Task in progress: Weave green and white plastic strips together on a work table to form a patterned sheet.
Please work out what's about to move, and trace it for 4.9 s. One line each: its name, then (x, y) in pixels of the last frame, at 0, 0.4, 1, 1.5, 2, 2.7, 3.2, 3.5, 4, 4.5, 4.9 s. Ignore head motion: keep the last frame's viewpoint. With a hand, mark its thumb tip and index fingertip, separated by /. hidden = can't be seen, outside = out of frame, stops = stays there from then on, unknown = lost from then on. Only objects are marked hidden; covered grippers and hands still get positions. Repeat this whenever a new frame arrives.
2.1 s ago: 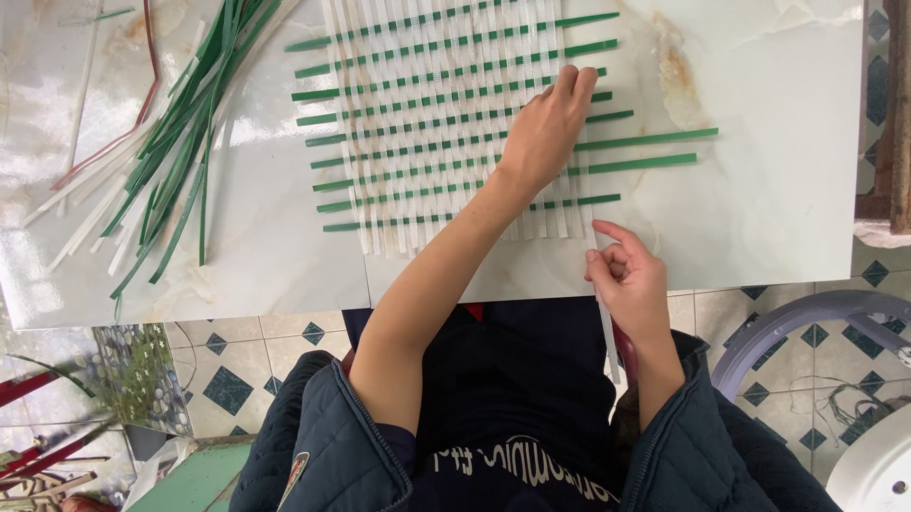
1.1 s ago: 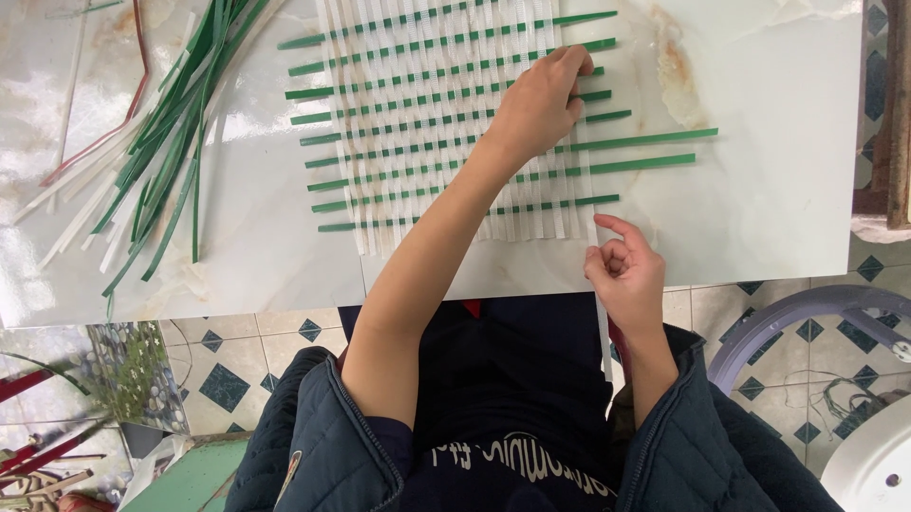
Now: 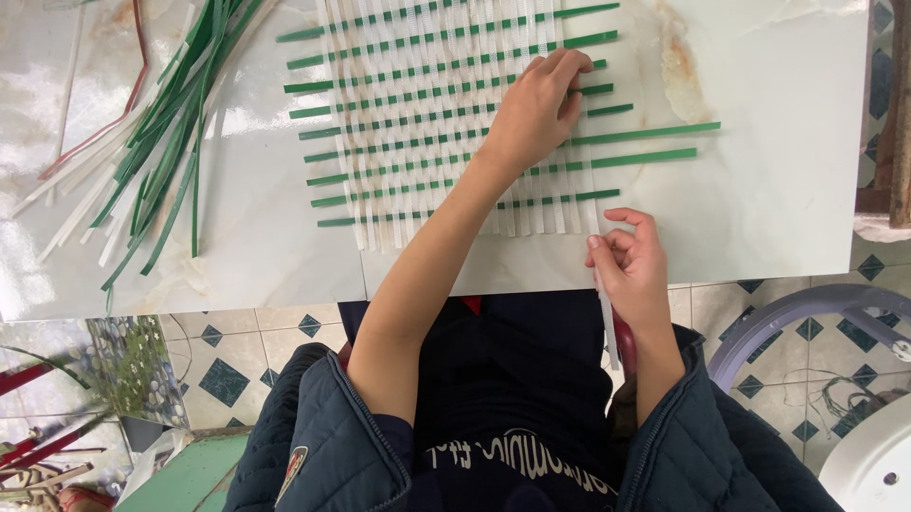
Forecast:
white plastic strip: (594, 216) (596, 215) (592, 211) (592, 211) (589, 205) (583, 188) (584, 181) (588, 178) (588, 177) (590, 171) (590, 157)
left hand: (566, 95)/(584, 76) (559, 100)/(585, 78) (561, 104)/(584, 79) (564, 107)/(581, 79) (556, 106)/(582, 67) (562, 81)/(586, 37) (555, 57)/(581, 24) (575, 61)/(587, 21) (563, 53)/(587, 24) (563, 58)/(591, 20) (563, 61)/(592, 14)
right hand: (593, 240)/(607, 219) (595, 274)/(600, 252) (592, 266)/(593, 244) (592, 266)/(593, 245) (589, 257)/(589, 236) (587, 253)/(588, 226) (587, 253)/(590, 230) (593, 250)/(596, 226) (594, 256)/(593, 235) (594, 247)/(594, 226) (595, 238)/(598, 219)

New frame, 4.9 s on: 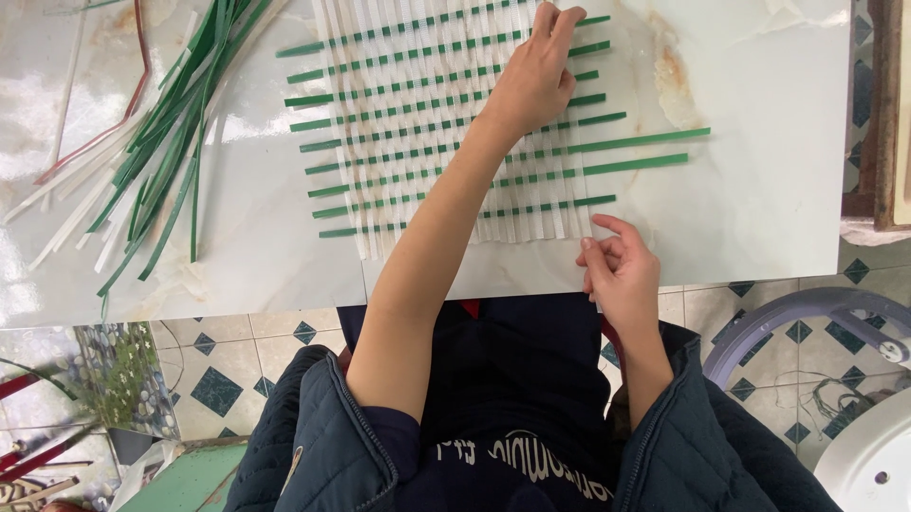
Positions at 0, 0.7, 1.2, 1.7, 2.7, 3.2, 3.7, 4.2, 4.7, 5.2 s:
white plastic strip: (581, 162) (572, 146) (568, 129) (570, 125) (565, 107) (566, 101) (572, 107) (580, 109) (586, 111) (588, 113)
left hand: (554, 69)/(581, 23) (552, 65)/(581, 4) (537, 26)/outside (539, 10)/outside (536, 14)/outside (535, 10)/outside (543, 31)/outside (566, 100)/(531, 36) (570, 99)/(535, 37) (575, 102)/(537, 39)
right hand: (586, 241)/(589, 222) (582, 243)/(579, 231) (586, 250)/(582, 226) (587, 255)/(586, 232) (584, 231)/(579, 216) (585, 229)/(582, 218) (591, 224)/(590, 217) (599, 218)/(594, 213) (619, 166)/(615, 167) (597, 113)/(582, 122)

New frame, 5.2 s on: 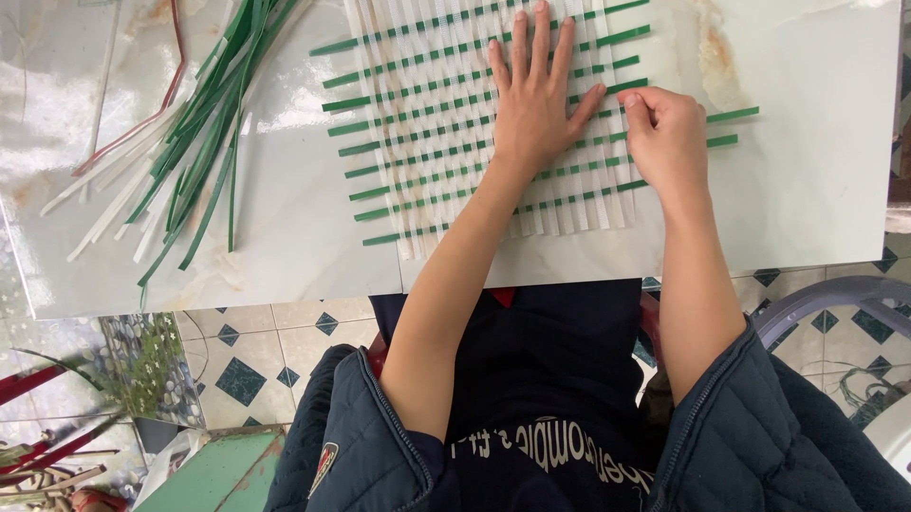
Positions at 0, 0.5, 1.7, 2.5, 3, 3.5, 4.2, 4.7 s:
green and white woven sheet: (490, 105) (490, 105) (493, 117) (515, 113) stops
left hand: (606, 85)/(568, 18) (603, 85)/(566, 18) (357, 95)/(349, 72) (374, 94)/(373, 71) (501, 150)/(452, 93) (524, 159)/(460, 90) (526, 158)/(480, 87) (526, 158)/(480, 88)
right hand: (632, 96)/(614, 105) (621, 99)/(606, 104) (565, 126)/(596, 81) (594, 117)/(633, 62) (546, 121)/(587, 64) (540, 128)/(592, 63) (530, 129)/(577, 58) (537, 129)/(555, 82)

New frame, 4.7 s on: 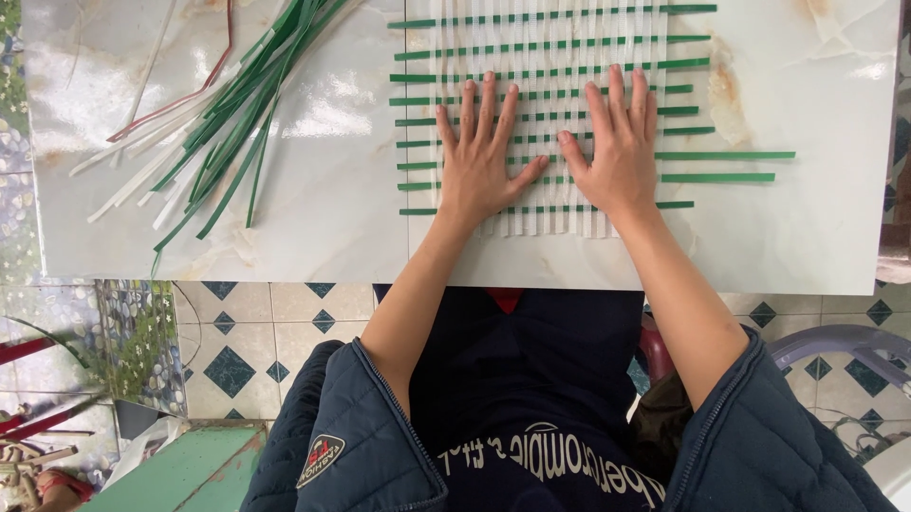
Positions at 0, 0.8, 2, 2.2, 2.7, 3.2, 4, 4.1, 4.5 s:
left hand: (549, 158)/(513, 87) (549, 158)/(517, 90) (404, 135)/(406, 124) (410, 124)/(412, 114) (419, 124)/(418, 117) (426, 127)/(417, 122) (438, 132)/(419, 121) stops
right hand: (563, 130)/(585, 88) (559, 131)/(592, 78) (709, 124)/(693, 131) (706, 117)/(686, 127) (711, 112)/(665, 134) (723, 112)/(668, 130) (721, 114)/(663, 129) stops

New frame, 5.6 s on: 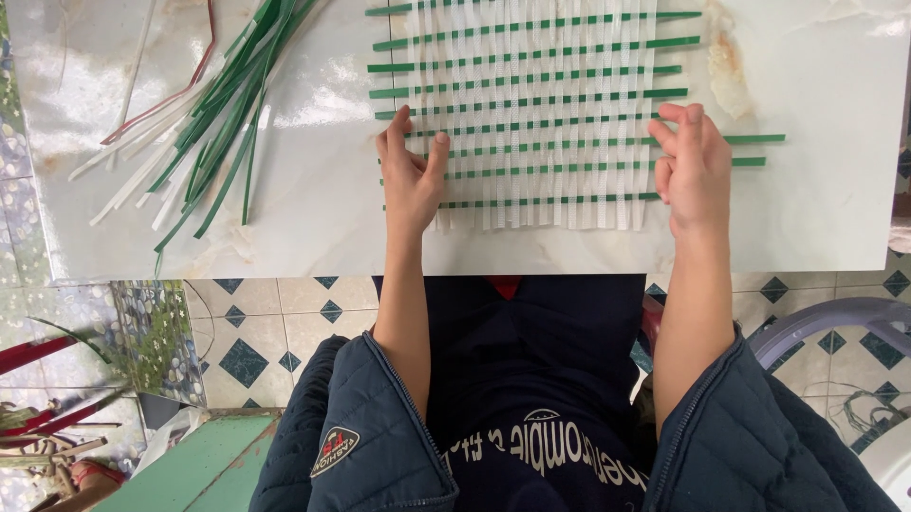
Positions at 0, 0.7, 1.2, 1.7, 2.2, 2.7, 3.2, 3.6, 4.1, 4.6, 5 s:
green and white woven sheet: (538, 100) (521, 110) (520, 104) (550, 103) (550, 141) (550, 78) (494, 103) (519, 108) (533, 105) stops
left hand: (441, 136)/(407, 109) (515, 229)/(512, 195) (513, 217)/(506, 213) (552, 224)/(545, 226) (560, 252)/(523, 180) (488, 120)/outside (421, 152)/(456, 100) (413, 211)/(475, 175) (522, 237)/(512, 197) (488, 140)/(469, 98) (482, 136)/(474, 103)
right hand: (695, 107)/(659, 116) (771, 213)/(748, 198) (777, 239)/(748, 215) (595, 233)/(578, 217) (554, 132)/(557, 100) (469, 43)/outside (448, 141)/(476, 79) (474, 138)/(499, 87) (532, 115)/(557, 67) (539, 127)/(573, 72) (532, 133)/(553, 96)

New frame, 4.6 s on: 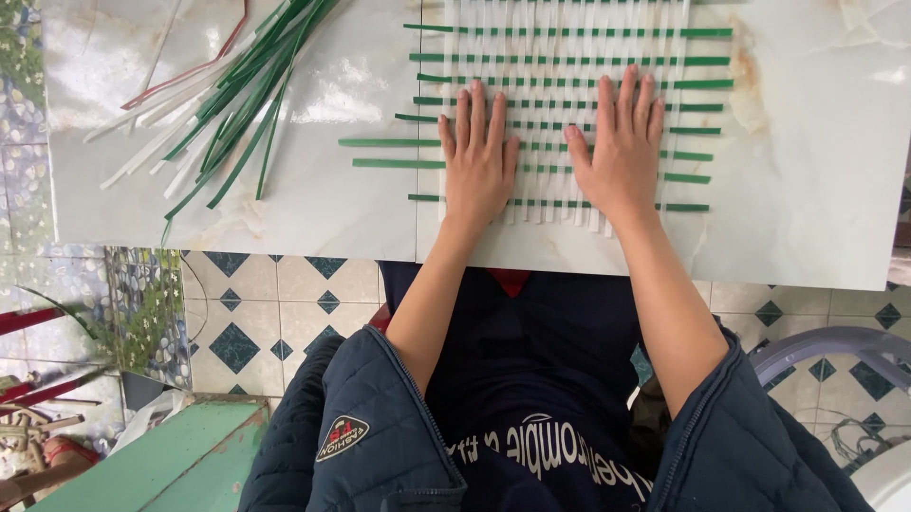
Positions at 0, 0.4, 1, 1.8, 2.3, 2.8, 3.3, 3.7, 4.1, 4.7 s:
left hand: (515, 136)/(500, 93) (510, 132)/(505, 99) (508, 211)/(520, 116) (514, 192)/(523, 112) (510, 197)/(523, 121) (514, 200)/(531, 122) (528, 173)/(533, 122) (417, 140)/(400, 112) (410, 145)/(404, 142) (405, 148)/(404, 159)
right hand: (568, 127)/(606, 75) (563, 130)/(584, 97) (584, 205)/(564, 116) (586, 190)/(566, 119) (589, 200)/(557, 136) (581, 167)/(578, 120) (562, 149)/(598, 101) (555, 145)/(596, 91) (511, 121)/(556, 63) (509, 117)/(556, 57)

